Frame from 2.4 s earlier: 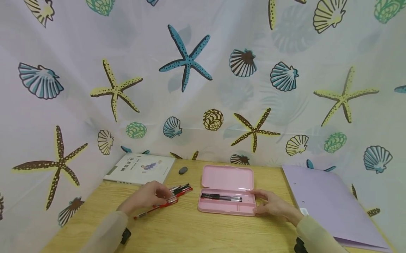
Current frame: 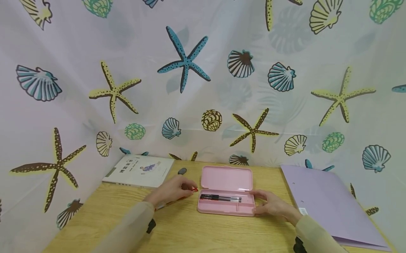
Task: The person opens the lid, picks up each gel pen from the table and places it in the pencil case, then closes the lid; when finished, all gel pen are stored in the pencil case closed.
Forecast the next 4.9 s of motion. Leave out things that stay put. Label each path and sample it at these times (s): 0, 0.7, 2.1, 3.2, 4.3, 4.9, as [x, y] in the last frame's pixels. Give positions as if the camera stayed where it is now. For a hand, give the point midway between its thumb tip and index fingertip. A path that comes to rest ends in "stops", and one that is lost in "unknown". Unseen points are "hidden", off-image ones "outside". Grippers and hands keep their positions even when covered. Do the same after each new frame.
red gel pen: [176, 196] [191, 190] [218, 190] [227, 193] stops
left hand: [186, 183] [200, 179] [221, 182] [230, 186] [229, 188] [227, 183]

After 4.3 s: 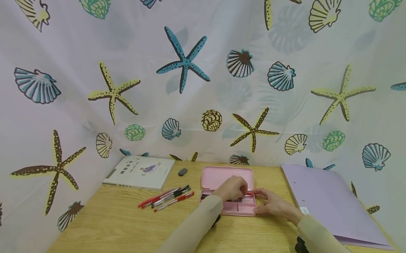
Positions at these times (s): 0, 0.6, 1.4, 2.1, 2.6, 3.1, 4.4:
red gel pen: [174, 202] [174, 202] [174, 202] [174, 202] [174, 202] [174, 201] [188, 188]
left hand: [229, 188] [227, 183] [203, 181] [186, 180] [180, 188] [182, 191] [196, 178]

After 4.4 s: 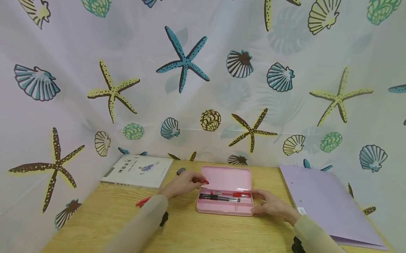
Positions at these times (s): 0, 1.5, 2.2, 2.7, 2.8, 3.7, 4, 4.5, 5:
red gel pen: [187, 187] [217, 189] [224, 190] [225, 193] stops
left hand: [195, 177] [219, 182] [224, 184] [228, 188] [228, 188] [228, 188] [227, 186] [221, 182] [208, 178]

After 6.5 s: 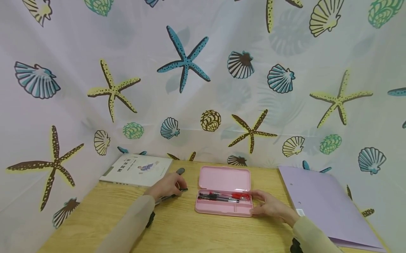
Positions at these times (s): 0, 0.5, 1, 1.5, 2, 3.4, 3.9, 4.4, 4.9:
black gel pen: [168, 197] [171, 198] [178, 194] [190, 188] [203, 188] [222, 194] [225, 197] [227, 200] [228, 200]
left hand: [176, 184] [178, 186] [183, 182] [194, 176] [207, 178] [224, 188] [226, 190] stops

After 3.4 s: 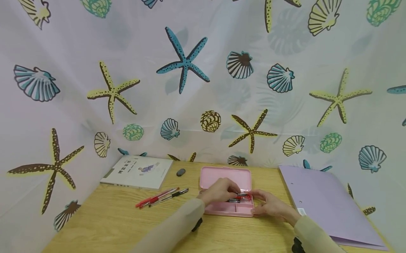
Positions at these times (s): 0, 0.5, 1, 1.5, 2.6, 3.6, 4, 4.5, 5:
black gel pen: [223, 194] [226, 198] [228, 200] stops
left hand: [225, 188] [227, 191] [228, 193] [228, 193] [220, 186] [186, 181] [177, 185] [178, 188] [182, 186]

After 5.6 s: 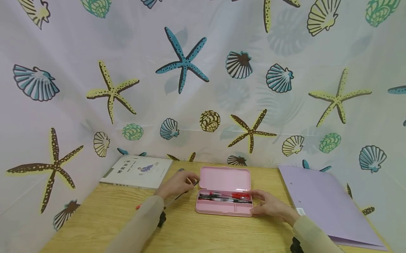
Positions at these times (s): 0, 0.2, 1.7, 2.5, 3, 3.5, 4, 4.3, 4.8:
black gel pen: [181, 193] [183, 191] [212, 189] [223, 192] [225, 197] stops
left hand: [187, 177] [190, 175] [214, 181] [226, 186] [228, 190] [228, 189] [228, 189] [227, 187] [220, 183]

